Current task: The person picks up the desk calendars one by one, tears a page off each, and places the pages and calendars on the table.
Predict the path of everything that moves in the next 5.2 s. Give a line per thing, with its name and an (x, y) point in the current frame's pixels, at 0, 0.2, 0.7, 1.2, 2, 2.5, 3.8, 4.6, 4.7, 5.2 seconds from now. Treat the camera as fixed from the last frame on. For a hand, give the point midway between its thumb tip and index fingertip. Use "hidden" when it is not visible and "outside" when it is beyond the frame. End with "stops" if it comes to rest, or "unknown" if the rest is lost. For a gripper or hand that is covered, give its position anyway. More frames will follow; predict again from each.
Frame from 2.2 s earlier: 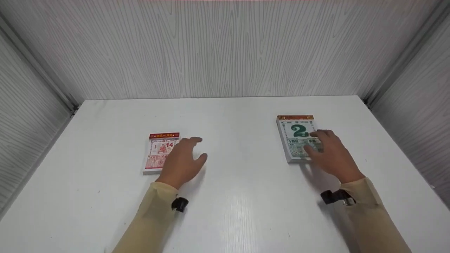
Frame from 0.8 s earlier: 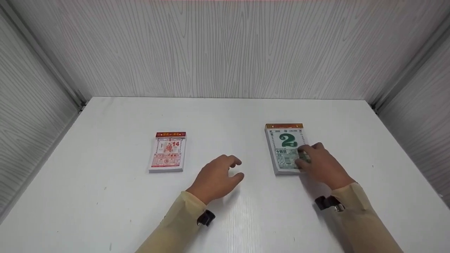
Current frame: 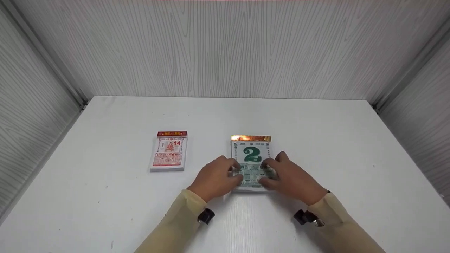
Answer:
large green tear-off calendar: (252, 163) (253, 164) (252, 165) (243, 173) (244, 173) (243, 173) (247, 168) (252, 147) (253, 148) (251, 154)
left hand: (238, 170) (233, 163) (230, 173) (222, 174) (222, 173) (222, 170) (225, 158) (226, 131) stops
right hand: (260, 169) (266, 159) (265, 166) (257, 172) (258, 174) (259, 172) (260, 159) (268, 134) (267, 134) (264, 139)

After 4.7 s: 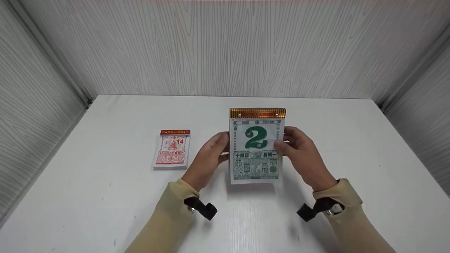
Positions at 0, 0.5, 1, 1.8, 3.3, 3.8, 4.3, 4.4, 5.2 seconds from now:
large green tear-off calendar: (257, 146) (254, 152) (250, 153) (245, 151) (248, 153) (249, 150) (247, 148) stops
calendar page with green number 2: hidden hidden hidden (245, 154) (248, 150) (250, 143) (249, 146) (249, 145) (251, 144)
left hand: (229, 130) (229, 131) (226, 131) (221, 130) (223, 129) (230, 140) (230, 133) (231, 131) (233, 130)
right hand: (271, 133) (268, 137) (268, 136) (232, 165) (238, 173) (244, 151) (236, 157) (237, 154) (241, 151)

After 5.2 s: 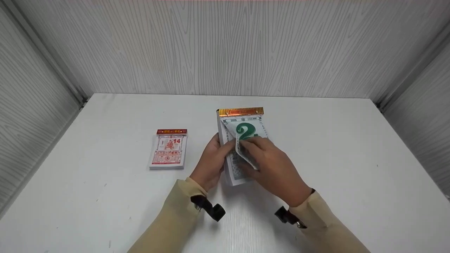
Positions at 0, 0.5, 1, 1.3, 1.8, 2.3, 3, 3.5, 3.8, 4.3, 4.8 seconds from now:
large green tear-off calendar: (246, 145) (246, 145) (249, 150) (252, 152) (248, 160) (250, 156) (250, 151) stops
left hand: (230, 130) (228, 129) (230, 133) (231, 135) (233, 140) (229, 136) stops
right hand: (238, 151) (239, 151) (241, 149) (244, 150) (246, 147) (249, 140) (247, 143) (248, 141) (250, 137) (256, 135) (257, 132)

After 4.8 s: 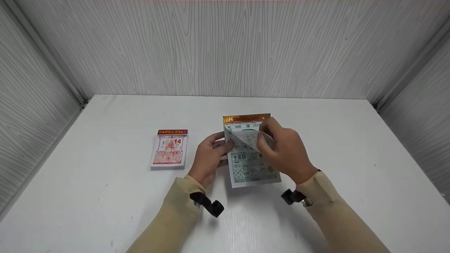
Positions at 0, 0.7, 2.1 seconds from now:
calendar page with green number 2: (250, 138) (250, 140) (272, 132)
right hand: (257, 131) (248, 135) (273, 122)

